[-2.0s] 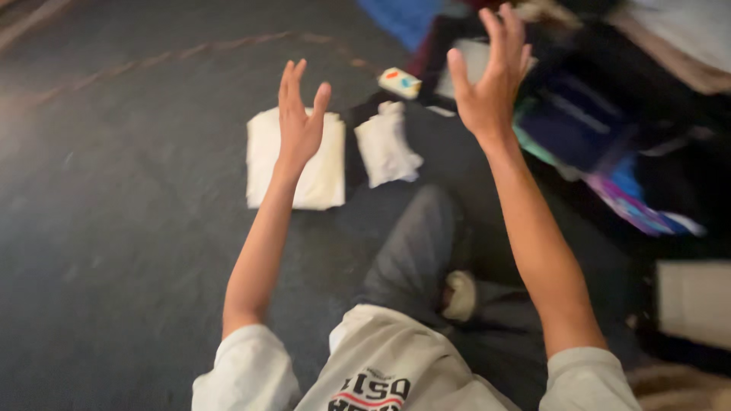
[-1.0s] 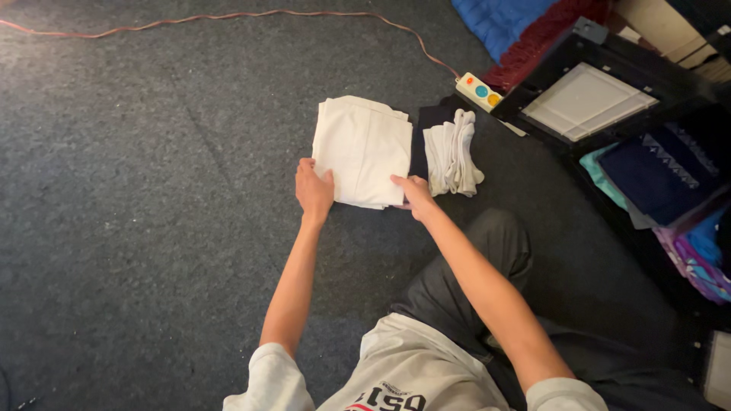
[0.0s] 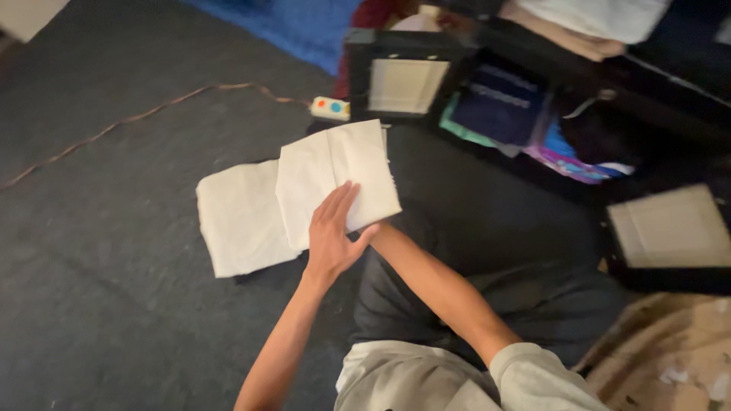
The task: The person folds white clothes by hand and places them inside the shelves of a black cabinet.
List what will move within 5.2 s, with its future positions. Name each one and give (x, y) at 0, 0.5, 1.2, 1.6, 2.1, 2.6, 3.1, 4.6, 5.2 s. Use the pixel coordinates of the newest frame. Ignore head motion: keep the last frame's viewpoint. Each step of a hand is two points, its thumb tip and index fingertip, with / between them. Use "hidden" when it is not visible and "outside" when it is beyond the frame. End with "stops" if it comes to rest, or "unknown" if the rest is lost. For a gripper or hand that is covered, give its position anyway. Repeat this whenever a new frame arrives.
folded cream shirt with black stripes: (337, 179) (462, 152) (557, 131) (561, 126) (540, 146) (536, 132) (550, 146) (558, 152) (554, 128)
left hand: (375, 223)/(352, 186) (429, 137)/(382, 115) (515, 99)/(511, 95) (535, 67)/(534, 72) (566, 100)/(552, 97) (561, 81)/(544, 80) (580, 111)/(572, 103) (551, 138)/(547, 127) (526, 87)/(525, 84)
right hand: (361, 178)/(331, 176) (489, 156)/(450, 132) (605, 142)/(587, 127) (591, 152)/(587, 136) (550, 159)/(546, 150) (545, 170)/(543, 163) (554, 152)/(555, 135) (572, 131)/(573, 119) (598, 150)/(604, 140)

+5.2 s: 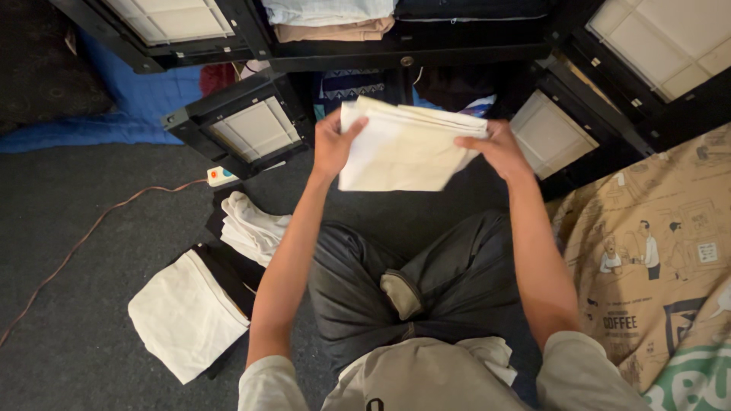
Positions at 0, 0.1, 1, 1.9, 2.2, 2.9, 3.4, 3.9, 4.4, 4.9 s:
folded cream shirt with black stripes: (405, 146) (402, 143) (397, 161) (412, 148) (409, 155) (411, 166) (421, 152) (404, 146) (415, 143) (404, 169)
left hand: (366, 120)/(367, 116) (361, 105)/(365, 104) (400, 108)/(391, 105) (373, 148)/(366, 140) (383, 157)/(387, 135) (406, 164)/(398, 135) (372, 150)/(369, 147) (348, 117)/(356, 130) (382, 135)/(370, 116) (402, 147)/(393, 137)
right hand: (457, 140)/(459, 128) (449, 147)/(449, 132) (413, 161)/(414, 159) (433, 124)/(434, 123) (414, 137)/(415, 134) (410, 148)/(409, 138) (455, 125)/(453, 118) (447, 122)/(443, 117) (436, 128)/(435, 125) (427, 135)/(426, 122)

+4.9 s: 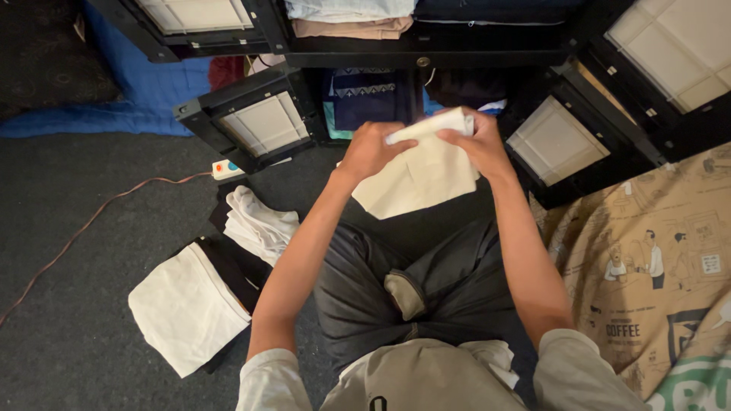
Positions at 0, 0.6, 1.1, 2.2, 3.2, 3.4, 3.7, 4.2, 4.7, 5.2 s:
folded cream shirt with black stripes: (417, 168) (412, 169) (408, 169) (427, 161) (417, 160) (404, 159) (415, 154) (418, 165) (423, 164) (454, 136)
left hand: (415, 145)/(406, 135) (414, 149)/(405, 136) (419, 152)/(414, 139) (391, 150)/(385, 142) (391, 129)/(390, 122) (389, 123)/(390, 118) (388, 134)/(385, 119) (392, 125)/(395, 129) (411, 149)/(405, 143) (445, 163)/(440, 146)
right hand: (441, 134)/(440, 121) (448, 122)/(443, 127) (436, 157)/(440, 144) (450, 148)/(454, 143) (447, 163)/(456, 149) (431, 158)/(438, 150) (433, 144)/(434, 134) (435, 153)/(438, 145) (453, 137)/(452, 124) (451, 141)/(430, 135)

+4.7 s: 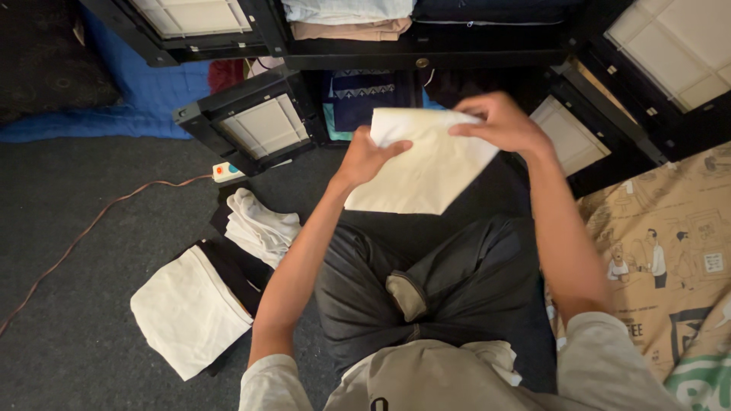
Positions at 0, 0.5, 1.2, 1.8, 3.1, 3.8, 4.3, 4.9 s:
folded cream shirt with black stripes: (420, 161) (451, 133) (449, 158) (410, 155) (416, 152) (433, 158) (449, 144) (424, 135)
left hand: (408, 146)/(402, 140) (443, 160)/(437, 143) (401, 140)/(398, 129) (383, 142)/(382, 129) (414, 121)/(417, 106) (420, 159)/(406, 136) (391, 158)/(389, 145) (366, 104)/(379, 107)
right hand: (450, 133)/(449, 120) (449, 138)/(427, 132) (470, 153)/(443, 144) (456, 172)/(446, 148) (437, 155)/(435, 143) (450, 141)/(448, 129) (483, 125)/(490, 110) (489, 107)/(479, 101)

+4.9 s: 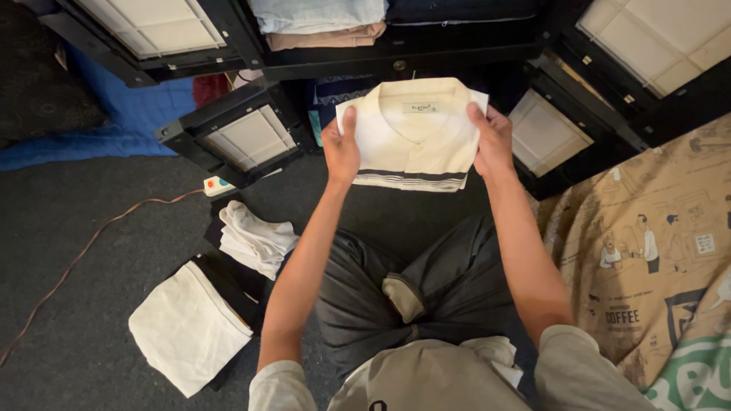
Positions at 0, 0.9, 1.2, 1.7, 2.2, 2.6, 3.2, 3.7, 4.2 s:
folded cream shirt with black stripes: (411, 135) (400, 170) (407, 164) (411, 167) (420, 151) (416, 170) (418, 162) (398, 136) (382, 123)
left hand: (351, 108)/(365, 111) (389, 110)/(388, 112) (397, 143)/(388, 135) (395, 153)/(385, 155) (365, 166)/(361, 162) (407, 144)/(404, 134) (401, 141)/(396, 137) (360, 110)/(361, 108) (335, 101)/(339, 103)
right hand: (472, 104)/(463, 98) (419, 154)/(413, 140) (408, 136)/(409, 131) (408, 143)/(407, 133) (434, 122)/(434, 113) (413, 139)/(419, 131) (436, 118)/(426, 124) (461, 124)/(442, 112) (436, 103)/(429, 96)

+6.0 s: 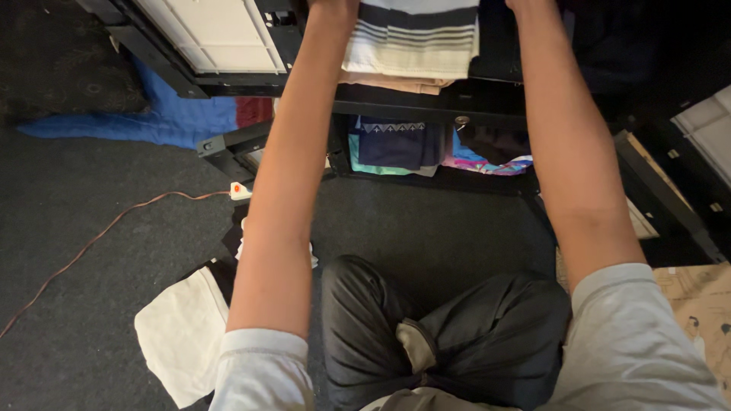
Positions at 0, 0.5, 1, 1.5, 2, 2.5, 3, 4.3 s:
folded cream shirt with black stripes: hidden (412, 18) (388, 17) (389, 14) (389, 11) (396, 11) (384, 14) (392, 17)

